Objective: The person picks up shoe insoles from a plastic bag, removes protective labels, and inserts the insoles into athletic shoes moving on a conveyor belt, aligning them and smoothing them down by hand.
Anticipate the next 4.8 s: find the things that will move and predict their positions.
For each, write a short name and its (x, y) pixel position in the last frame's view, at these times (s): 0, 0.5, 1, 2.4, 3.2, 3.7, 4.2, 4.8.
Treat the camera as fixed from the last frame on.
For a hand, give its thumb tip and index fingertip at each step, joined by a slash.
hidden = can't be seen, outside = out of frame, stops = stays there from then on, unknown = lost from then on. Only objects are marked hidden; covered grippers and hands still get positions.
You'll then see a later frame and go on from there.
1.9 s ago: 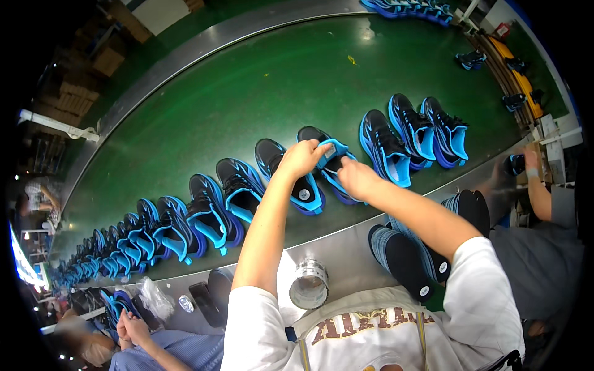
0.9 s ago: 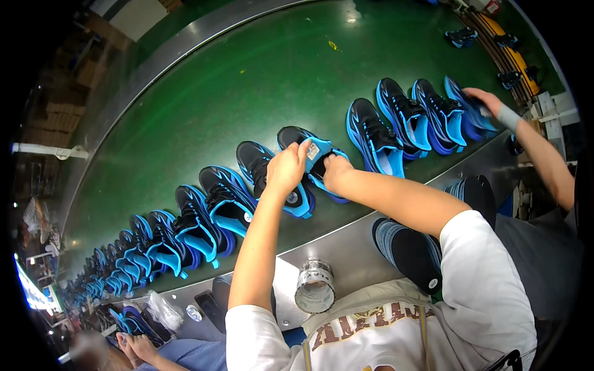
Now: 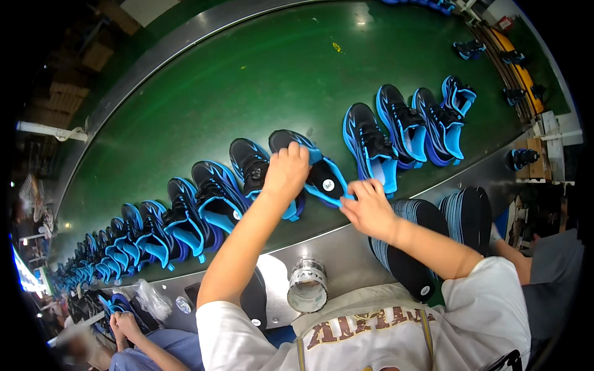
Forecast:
black and blue sneaker: (369, 148) (369, 148) (369, 148) (362, 147) (362, 150) (364, 149) (370, 153) (389, 139)
black insole with round sticker: (410, 271) (410, 271) (410, 259) (373, 154) (369, 153) (379, 160) (394, 160) (394, 160)
black insole with round sticker: hidden hidden (441, 233) (441, 233) (441, 233) (441, 233) (441, 233) (463, 217)
left hand: (309, 167)/(302, 157) (298, 162)/(295, 158) (347, 154)/(341, 157) (364, 121)/(350, 132) (366, 128)/(353, 143) (366, 144)/(362, 129) (365, 163)/(366, 156) (364, 99)/(354, 111)
right hand: (346, 210)/(347, 204) (356, 220)/(350, 203) (412, 291)/(425, 273) (381, 172)/(382, 160) (371, 169)/(370, 166) (381, 187)/(395, 184) (401, 208)/(399, 194) (466, 245)/(475, 222)

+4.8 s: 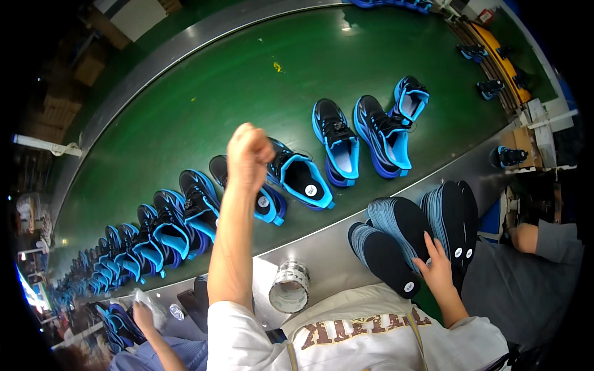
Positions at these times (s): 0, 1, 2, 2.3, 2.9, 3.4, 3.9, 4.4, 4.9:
black and blue sneaker: (335, 142) (345, 158) (344, 152) (344, 152) (342, 151) (349, 157) (331, 150) (333, 143) (333, 143)
black insole with round sticker: (414, 230) (353, 162) (349, 156) (347, 157) (353, 162) (339, 162) (339, 162) (339, 162) hidden
black insole with round sticker: (390, 265) (390, 265) (390, 265) (390, 265) (390, 265) (390, 265) (390, 265) (415, 241) (421, 148)
left hand: (265, 130)/(255, 144) (341, 138)/(332, 140) (344, 128)/(334, 141) (344, 130)/(331, 128) (340, 143)/(343, 132) (348, 165)/(345, 160) (327, 152)/(322, 151) (349, 134)/(340, 148) (388, 111)/(375, 114)
right hand: (416, 260)/(427, 236) (367, 182)/(365, 179) (356, 170)/(356, 168) (358, 171)/(358, 169) (358, 186)/(371, 185) (376, 213)/(371, 203) (371, 186)/(369, 177) (419, 270)/(428, 254) (434, 168)/(436, 169)

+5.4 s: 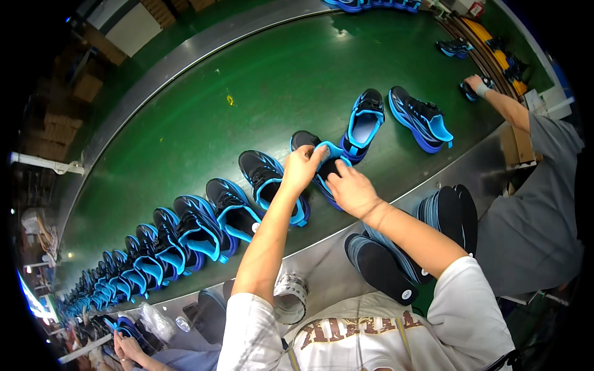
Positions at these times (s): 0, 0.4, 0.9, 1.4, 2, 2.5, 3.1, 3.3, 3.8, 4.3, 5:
black and blue sneaker: (364, 125) (364, 125) (364, 125) (364, 125) (364, 125) (364, 125) (366, 124) (364, 138) (367, 150) stops
black insole with round sticker: (330, 170) (333, 172) (332, 171) (332, 173) (340, 182) stops
black insole with round sticker: hidden hidden hidden hidden (421, 221) (426, 220) (430, 219) (462, 192) (372, 148) (374, 151) (368, 153)
left hand: (324, 147)/(315, 151) (325, 146)/(320, 153) (325, 148)/(320, 153) (321, 150)/(310, 138) (324, 179)/(318, 176) (299, 141)/(301, 148) (362, 115)/(362, 100) (364, 122)/(356, 116) (360, 133)/(346, 140) (363, 130)/(350, 142) (360, 134)/(348, 146)
right hand: (335, 189)/(336, 179) (342, 188)/(343, 186) (341, 188)/(339, 182) (341, 196)/(345, 189) (362, 220)/(359, 210) (400, 220)/(399, 201) (439, 248)/(446, 229) (463, 217)/(463, 207) (382, 165)/(382, 164) (388, 170)/(388, 168) (379, 169)/(378, 166)

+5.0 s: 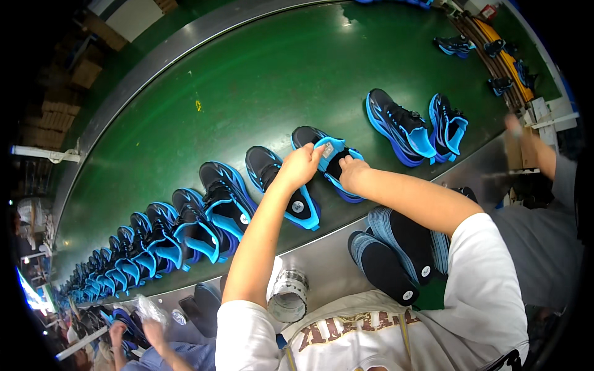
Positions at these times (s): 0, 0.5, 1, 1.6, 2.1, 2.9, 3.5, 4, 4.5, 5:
black insole with round sticker: (337, 164) (337, 164) (338, 160) (339, 154) (343, 168) (343, 168) (356, 180) (356, 182) (352, 183) (340, 169)
black insole with round sticker: (388, 274) (388, 274) (388, 274) (388, 274) (388, 274) (388, 274) hidden hidden hidden (418, 248)
left hand: (323, 147)/(310, 158) (324, 147)/(313, 159) (342, 154)/(329, 143) (325, 145)/(316, 144) (327, 151)/(322, 141) (329, 143)/(324, 146) (337, 178)/(333, 175) (338, 177)/(339, 172) (341, 177)/(336, 176) (412, 129)/(403, 109)
right hand: (348, 182)/(349, 178) (349, 184)/(345, 179) (324, 175)/(320, 165) (340, 180)/(334, 171) (360, 199)/(359, 187) (368, 202)/(367, 189) (371, 203)/(371, 190) (371, 206)/(371, 191) (394, 220)/(393, 200) (425, 279)/(432, 257)

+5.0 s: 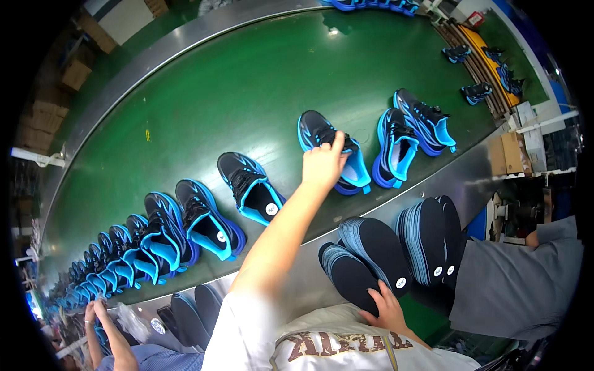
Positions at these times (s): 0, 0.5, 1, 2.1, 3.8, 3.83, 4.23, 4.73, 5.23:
black and blue sneaker: (335, 153) (314, 168) (311, 167) (313, 167) (310, 162) (310, 163) (310, 163) (318, 163) (320, 156)
black insole with round sticker: (356, 281) (344, 183) (318, 166) (320, 167) hidden hidden (320, 168) (332, 169) (332, 169)
left hand: (347, 155)/(336, 133) (308, 140)/(295, 149) (306, 141)/(303, 150) (307, 146)/(298, 147) (317, 149)/(301, 142) (313, 148)/(298, 143) (310, 151)/(304, 137) (308, 159)/(306, 158) (301, 119)/(305, 129)
right hand: (362, 313)/(370, 292) (363, 205)/(367, 204) (323, 183)/(324, 176) (325, 184)/(326, 180) unknown

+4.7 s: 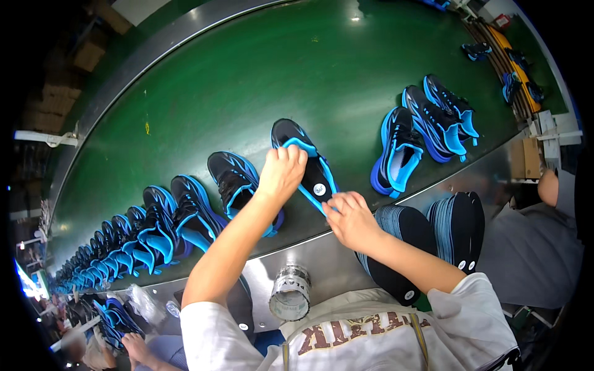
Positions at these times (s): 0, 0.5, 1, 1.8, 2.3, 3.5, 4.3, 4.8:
black and blue sneaker: (397, 152) (397, 152) (395, 152) (358, 151) (358, 153) (354, 151) (362, 156) (393, 158)
black insole with round sticker: (417, 234) (417, 234) (422, 232) (368, 151) (371, 156) (371, 160) (380, 164) (380, 164)
left hand: (297, 161)/(295, 161) (281, 124)/(285, 135) (404, 149)/(405, 128) (363, 132)/(343, 144) (366, 133)/(347, 147) (362, 146)/(358, 135) (356, 145)/(352, 142) (382, 112)/(382, 118)
right hand: (333, 221)/(328, 207) (404, 226)/(408, 210) (425, 266)/(434, 245) (375, 172)/(374, 169) (385, 180)/(384, 178) (373, 194)/(382, 180) (429, 215)/(428, 200) (499, 319)/(513, 308)

